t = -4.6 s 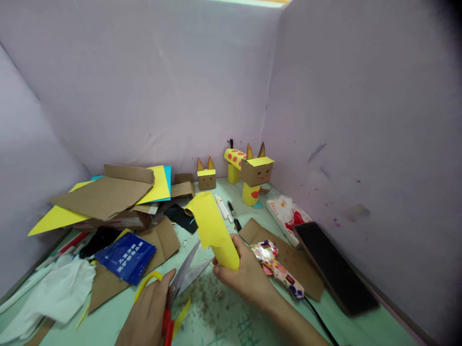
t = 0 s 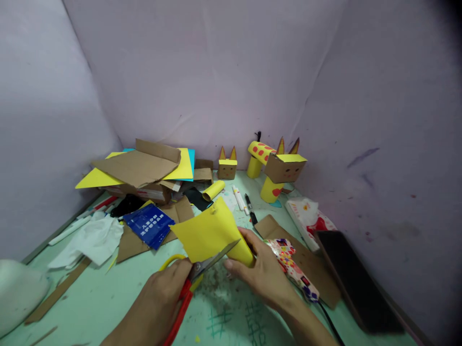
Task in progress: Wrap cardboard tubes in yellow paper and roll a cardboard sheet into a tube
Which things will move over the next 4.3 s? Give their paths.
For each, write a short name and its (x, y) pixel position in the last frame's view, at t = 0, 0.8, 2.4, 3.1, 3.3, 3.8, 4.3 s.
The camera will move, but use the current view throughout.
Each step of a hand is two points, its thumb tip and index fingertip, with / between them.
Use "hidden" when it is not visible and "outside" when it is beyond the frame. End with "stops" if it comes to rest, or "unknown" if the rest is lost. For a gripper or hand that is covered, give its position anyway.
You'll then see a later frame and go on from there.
scissors with red and yellow handles: (194, 272) (196, 272) hidden (200, 274) (200, 274) (170, 250) (156, 253)
cardboard tube wrapped in yellow paper: (235, 240) (237, 245) (245, 245) (237, 254) (239, 253) (240, 253) (237, 265)
square yellow paper offcut: (199, 236) (208, 236) (212, 232) (219, 243) stops
left hand: (189, 280)/(194, 281) (187, 283)/(200, 261) unknown
right hand: (228, 261)/(228, 232) (242, 262)/(232, 245) (234, 259)/(232, 242) (234, 268)/(226, 253) (235, 267)/(227, 251) (220, 278)/(227, 242) (220, 286)/(226, 248)

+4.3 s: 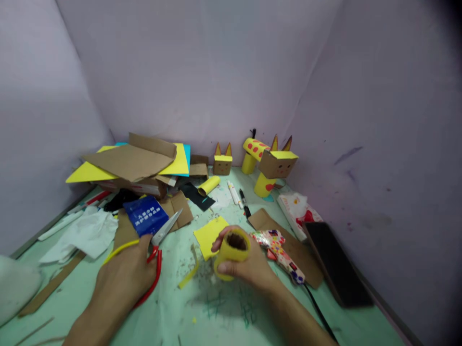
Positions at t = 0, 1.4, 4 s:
scissors with red and yellow handles: (152, 246) (158, 252) (191, 261)
cardboard tube wrapped in yellow paper: (232, 254) (216, 272) (242, 249)
left hand: (154, 248)/(151, 247) (169, 249)/(180, 234) (186, 263)/(196, 249)
right hand: (216, 272)/(222, 238) (214, 255)/(210, 252) (230, 266)/(228, 244)

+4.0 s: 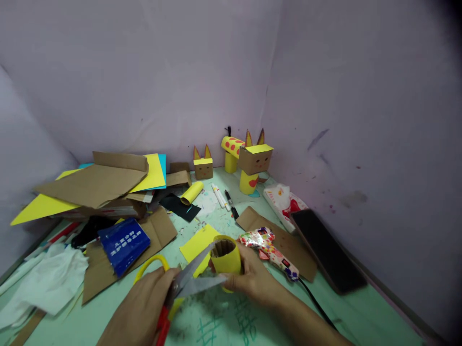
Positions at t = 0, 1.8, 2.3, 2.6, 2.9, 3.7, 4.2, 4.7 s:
scissors with red and yellow handles: (175, 287) (170, 305) (179, 299) (179, 301) (179, 300) (175, 296) stops
left hand: (169, 291)/(180, 271) (157, 319)/(172, 293) (166, 312)/(182, 285) (165, 319)/(178, 291) (169, 317)/(181, 291) (162, 309)/(179, 279) (161, 315)/(180, 285) (164, 315)/(181, 287)
right hand: (214, 285)/(212, 258) (214, 292)/(205, 263) (214, 277)/(208, 254) (213, 276)/(207, 252) (220, 275)/(212, 242) (214, 285)/(205, 248) (214, 279)/(209, 249) (211, 291)/(211, 254)

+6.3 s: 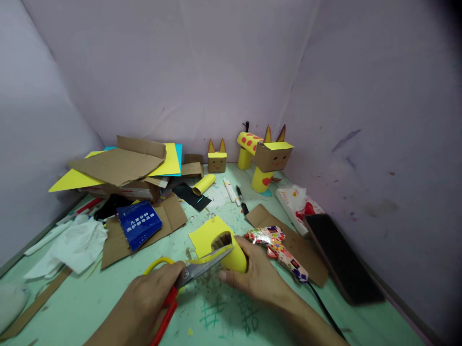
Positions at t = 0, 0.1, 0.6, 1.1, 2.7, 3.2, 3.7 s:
scissors with red and yellow handles: (183, 277) (183, 278) (186, 278) (186, 280) (182, 281) (172, 268) (182, 273)
left hand: (171, 290)/(189, 272) (172, 290)/(189, 270) (173, 291)/(190, 268) (167, 295)/(189, 269) (179, 291)/(191, 273) (168, 280)/(181, 254) (164, 279)/(184, 255)

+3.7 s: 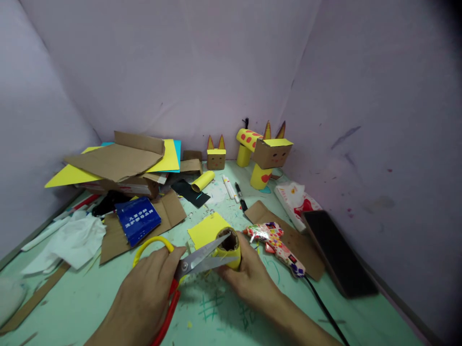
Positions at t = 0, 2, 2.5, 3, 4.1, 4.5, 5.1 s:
scissors with red and yellow handles: (181, 268) hidden (175, 278) (180, 270) (184, 275) (176, 272) (139, 259)
cardboard tube wrapped in yellow paper: (228, 249) (230, 254) (226, 255) (226, 255) (222, 262) (224, 267) (261, 228)
right hand: (216, 263)/(215, 242) (219, 273)/(214, 246) (219, 278)/(214, 258) (221, 278)/(213, 260) (218, 288)/(203, 264) (217, 285)/(208, 265) (253, 229)/(252, 216)

